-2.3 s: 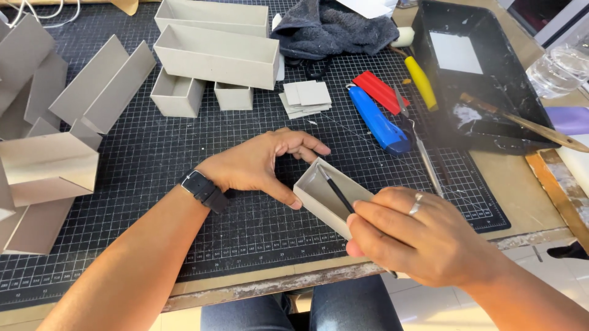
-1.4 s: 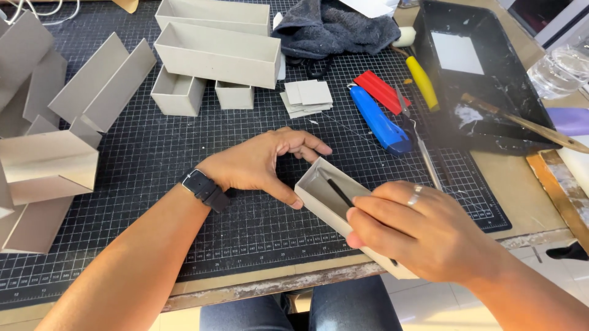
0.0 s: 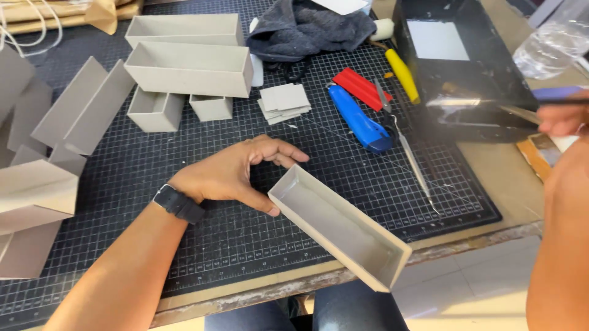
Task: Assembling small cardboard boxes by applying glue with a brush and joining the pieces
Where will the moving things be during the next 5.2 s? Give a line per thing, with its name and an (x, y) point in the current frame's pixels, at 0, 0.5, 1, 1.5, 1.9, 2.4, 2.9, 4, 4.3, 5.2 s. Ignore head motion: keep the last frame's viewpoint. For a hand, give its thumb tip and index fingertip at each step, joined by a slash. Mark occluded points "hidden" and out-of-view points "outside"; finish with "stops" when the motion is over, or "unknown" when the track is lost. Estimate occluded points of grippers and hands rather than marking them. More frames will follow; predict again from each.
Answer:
long open grey cardboard box: (339, 228) (333, 237) (330, 234) (332, 239) (332, 238) (336, 238) (338, 241) (335, 241) (334, 243) (325, 248)
thin black glue brush: hidden (352, 187) (351, 190) (354, 189) (354, 188) (369, 186) (363, 187) (349, 196) (366, 190) (320, 215)

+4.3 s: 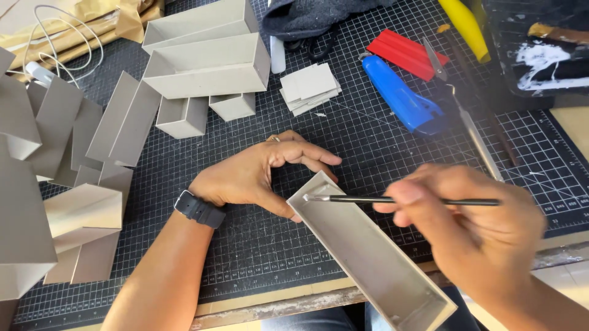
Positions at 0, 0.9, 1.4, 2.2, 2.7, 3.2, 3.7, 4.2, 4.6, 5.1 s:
long open grey cardboard box: (368, 256) (359, 259) (359, 254) (284, 211) (358, 189) (348, 189) (351, 194) (351, 189) (346, 194) (345, 193)
thin black glue brush: (401, 200) (340, 235) (338, 236) (549, 124) outside outside outside outside outside outside
left hand: (302, 220)/(336, 163) (297, 224)/(333, 166) (298, 228)/(332, 168) (303, 236)/(206, 178) (368, 229)/(356, 200) (357, 224)/(334, 203) (355, 234)/(295, 194) (359, 227)/(306, 189) (354, 229)/(299, 195) (357, 232)/(295, 194)
right hand: (401, 190)/(400, 201) (318, 245)/(346, 242) (322, 242)/(341, 243) unknown

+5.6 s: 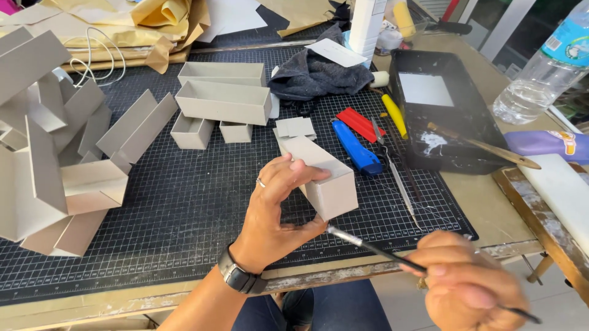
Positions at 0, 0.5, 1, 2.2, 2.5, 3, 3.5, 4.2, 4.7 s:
thin black glue brush: (431, 273) (428, 259) (458, 260) (480, 139) (514, 155) (431, 263) (462, 265) (462, 264) (446, 278)
right hand: (475, 288)/(435, 279) (470, 254)/(458, 261) (500, 254)/(476, 261) (496, 122)/(483, 131) (547, 158)/(530, 164) (483, 287)/(451, 271) (515, 287)/(475, 279) (506, 292)/(465, 274) (492, 308)/(454, 286)

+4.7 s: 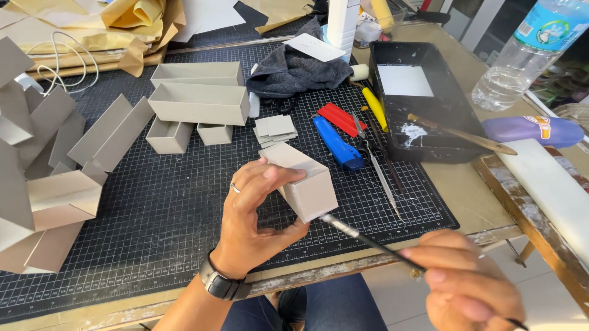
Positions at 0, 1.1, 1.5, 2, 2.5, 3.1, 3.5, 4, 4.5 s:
thin black glue brush: (423, 269) (426, 239) (439, 235) (441, 221) (410, 230) (405, 238) (422, 225) (396, 250) (391, 263)
right hand: (468, 297)/(432, 277) (474, 264)/(444, 245) (484, 255)/(459, 236) (508, 236)/(482, 222) (461, 236)/(434, 234) (452, 246)/(431, 246) (472, 231)/(443, 229) (446, 281)/(416, 252) (435, 285)/(410, 266)

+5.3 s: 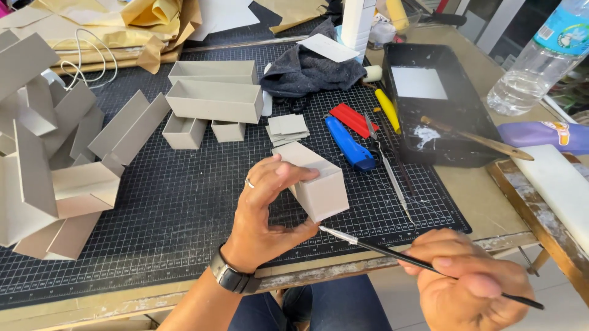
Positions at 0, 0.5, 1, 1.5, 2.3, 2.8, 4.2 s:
long open grey cardboard box: (315, 180) (313, 181) (312, 180) (316, 184) (248, 222) (234, 199) (252, 185)
thin black glue brush: (431, 267) (432, 259) (453, 261) (464, 144) (416, 160) stops
left hand: (315, 213)/(289, 167) (315, 212)/(286, 168) (315, 211)/(287, 168) (319, 216)/(291, 187) (204, 264)/(115, 186) (144, 225)/(100, 183) (216, 250)/(86, 194)
right hand: (481, 278)/(444, 263) (471, 266)/(451, 259) (502, 264)/(480, 256) (476, 148)/(468, 151) (272, 265)/(263, 145) (284, 258)/(302, 147) (264, 210)/(278, 155)

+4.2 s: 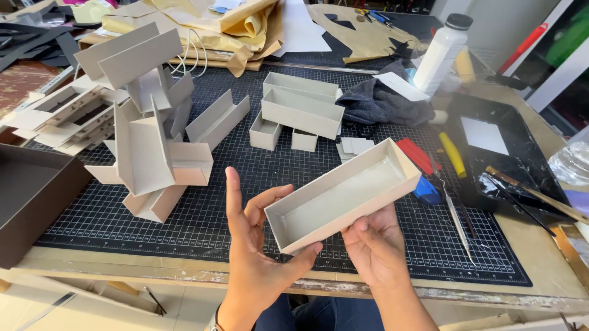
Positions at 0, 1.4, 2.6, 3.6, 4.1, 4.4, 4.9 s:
long open grey cardboard box: (342, 196) (284, 82) stops
U-shaped folded cardboard channel: (144, 152) (144, 152) (336, 221) (386, 226) (400, 219) stops
small square cardboard piece: (362, 146) (362, 146) (362, 146) (362, 146) (382, 139) (392, 140) (390, 181)
left hand: (317, 246)/(227, 173) (310, 114)/(247, 63) (310, 209)/(331, 163) (355, 151)/(379, 130) (371, 152)/(395, 110) (394, 159)/(401, 120) (395, 199)/(400, 164)
right hand: (359, 221)/(372, 174) (379, 157)/(401, 126) (454, 192)/(475, 166) (356, 291)/(375, 260) (443, 269)/(472, 238) unknown

